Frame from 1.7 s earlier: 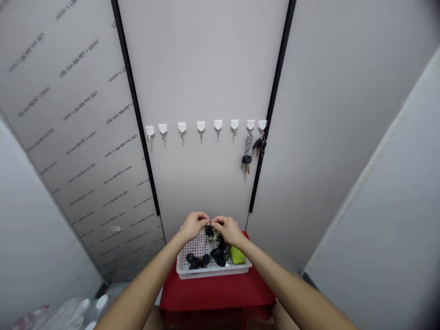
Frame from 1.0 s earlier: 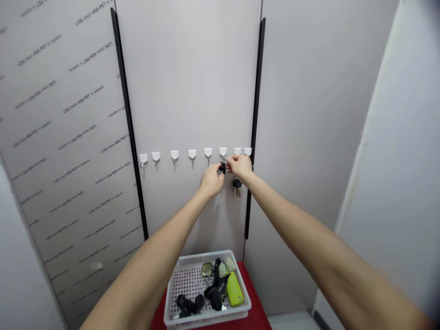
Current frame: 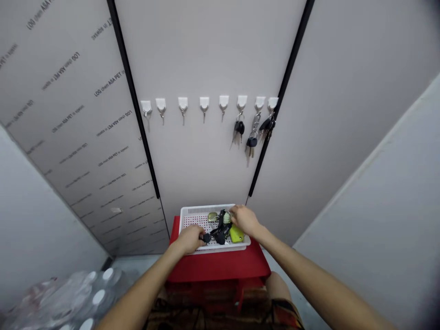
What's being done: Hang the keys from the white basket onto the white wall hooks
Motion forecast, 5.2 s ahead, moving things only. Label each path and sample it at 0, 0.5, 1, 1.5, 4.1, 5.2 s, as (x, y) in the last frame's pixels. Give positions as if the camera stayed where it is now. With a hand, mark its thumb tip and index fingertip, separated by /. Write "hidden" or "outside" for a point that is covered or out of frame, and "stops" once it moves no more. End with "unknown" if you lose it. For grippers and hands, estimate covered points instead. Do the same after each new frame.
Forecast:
keychain with lime fob and black strap: (230, 230) (224, 236) (224, 224) (219, 217) (217, 165) (217, 165)
left hand: (203, 244)/(206, 237) (205, 220)/(205, 226) (204, 217)/(203, 219) (214, 216)/(211, 214) (206, 226)/(208, 218) (207, 233)/(207, 231)
right hand: (232, 218)/(228, 215) (226, 222)/(221, 225) (227, 208)/(222, 204) (227, 198)/(223, 193) (223, 176)/(222, 170) (218, 225)/(214, 223)

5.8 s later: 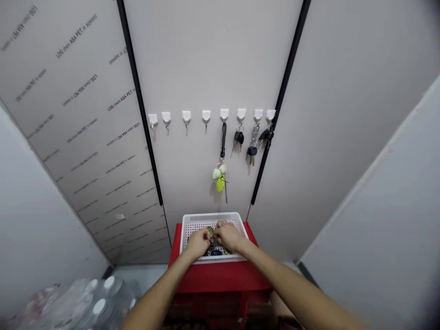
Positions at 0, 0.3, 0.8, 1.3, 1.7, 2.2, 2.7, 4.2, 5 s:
key ring with brass charm: (212, 237) (215, 237) (208, 227) (197, 206) (185, 207) (189, 204) (202, 162) (203, 147) (203, 147)
black key on small ring: hidden hidden hidden (212, 255) (212, 255) (212, 255) (212, 255) (217, 246) (189, 183)
left hand: (205, 243)/(209, 242) (203, 238)/(205, 235) (206, 220)/(206, 217) (202, 192)/(200, 187) (194, 186)/(190, 181) (195, 179)/(190, 175) (197, 166)/(200, 157) (201, 243)/(204, 243) (189, 183)/(187, 178)
right hand: (218, 237)/(216, 239) (219, 225)/(216, 227) (212, 218)/(212, 219) (201, 200)/(201, 202) (192, 193)/(193, 194) (195, 192)/(195, 193) (204, 147)/(205, 149) (215, 239)/(214, 243) (192, 173)/(191, 175)

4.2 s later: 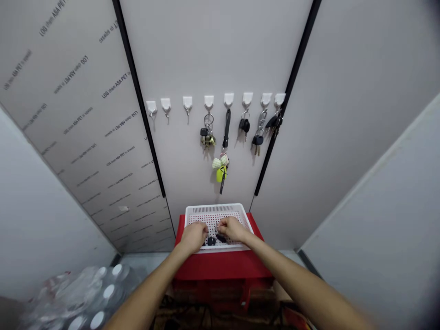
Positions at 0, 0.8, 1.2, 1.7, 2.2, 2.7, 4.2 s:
black key on small ring: (221, 237) (192, 174) (187, 132) stops
small black key set: (195, 237) (195, 237) (195, 237) (195, 237) (197, 238) (200, 226) (163, 122)
left hand: (204, 234)/(208, 234) (192, 174)/(189, 169) (182, 124)/(184, 122) (183, 132)/(182, 127) (195, 229)/(201, 224) (191, 226)/(199, 222) (163, 126)/(162, 120)
right hand: (218, 230)/(218, 234) (195, 163)/(194, 165) (186, 111)/(185, 111) (194, 116)/(188, 113) (201, 242)/(198, 237) (204, 230)/(199, 229) (166, 112)/(164, 113)

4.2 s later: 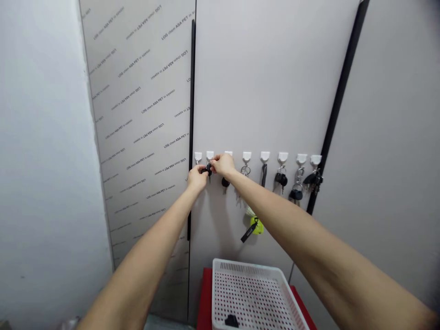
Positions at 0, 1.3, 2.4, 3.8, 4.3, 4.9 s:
black-headed key: (232, 321) (231, 281) (196, 167) (199, 172) stops
left hand: (207, 173)/(206, 168) (233, 291)/(238, 272) (196, 171)/(197, 169) (244, 301)/(244, 294) unknown
right hand: (211, 163)/(209, 163) (241, 282)/(233, 281) (200, 164)/(196, 164) (277, 316)/(270, 316) (275, 318)/(273, 316) (275, 320)/(270, 311)

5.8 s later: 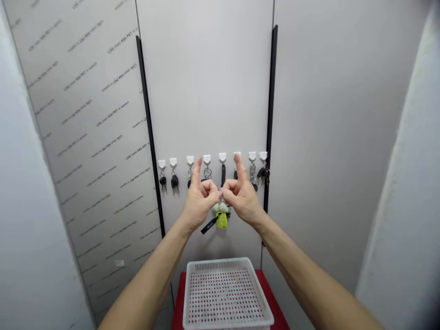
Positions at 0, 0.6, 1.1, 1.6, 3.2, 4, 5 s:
bunch of black-headed keys: (236, 174) (236, 174) (236, 174) (236, 174) (236, 174) (245, 159) hidden
keychain with lime fob and black strap: (221, 213) (221, 213) (221, 213) (221, 213) (221, 213) (224, 206) (212, 284)
key ring with brass charm: (207, 175) (207, 175) (210, 177) (212, 171) (234, 298) (234, 298) hidden
black key on small ring: (190, 181) (190, 181) (190, 181) (190, 181) (194, 213) hidden hidden
small black key set: (175, 181) (175, 181) (165, 169) hidden hidden hidden hidden
black-headed key: (163, 181) (163, 181) (157, 170) (162, 160) hidden hidden hidden
left hand: (222, 192)/(199, 160) (166, 188)/(155, 182) (164, 168)/(160, 167) (161, 161)/(160, 162) (199, 301)/(209, 289) (225, 177)/(226, 182) (215, 265)/(221, 268)
right hand: (221, 191)/(237, 158) (212, 185)/(212, 179) (208, 160)/(207, 167) (205, 158)/(202, 160) (197, 204)/(196, 210) (241, 160)/(242, 160) (258, 181)/(261, 171)

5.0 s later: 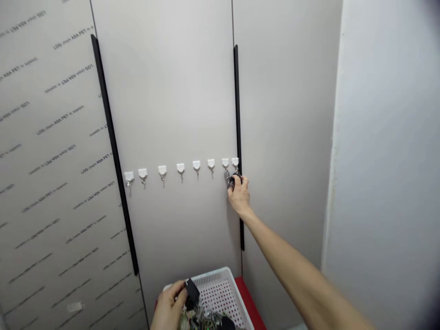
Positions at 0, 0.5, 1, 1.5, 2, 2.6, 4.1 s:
keychain with lime fob and black strap: (187, 310) (187, 323) (181, 329) outside outside stops
keys with silver chain fob: (230, 181) (233, 162) (226, 157) hidden hidden hidden (221, 278)
dark bunch of keys with clip: (238, 179) (235, 149) (229, 152) (212, 295) (202, 305) (202, 305) hidden
left hand: (190, 287)/(197, 287) (190, 304)/(197, 309) (182, 320)/outside (176, 308)/(173, 321) (182, 191)/(188, 215) (177, 203)/(188, 227) (217, 257)/(218, 257)
right hand: (231, 187)/(233, 176) (238, 158)/(235, 157) (234, 155)/(230, 154) (221, 285)/(216, 288) (213, 186)/(211, 212) (212, 194)/(211, 221) (220, 258)/(218, 264)

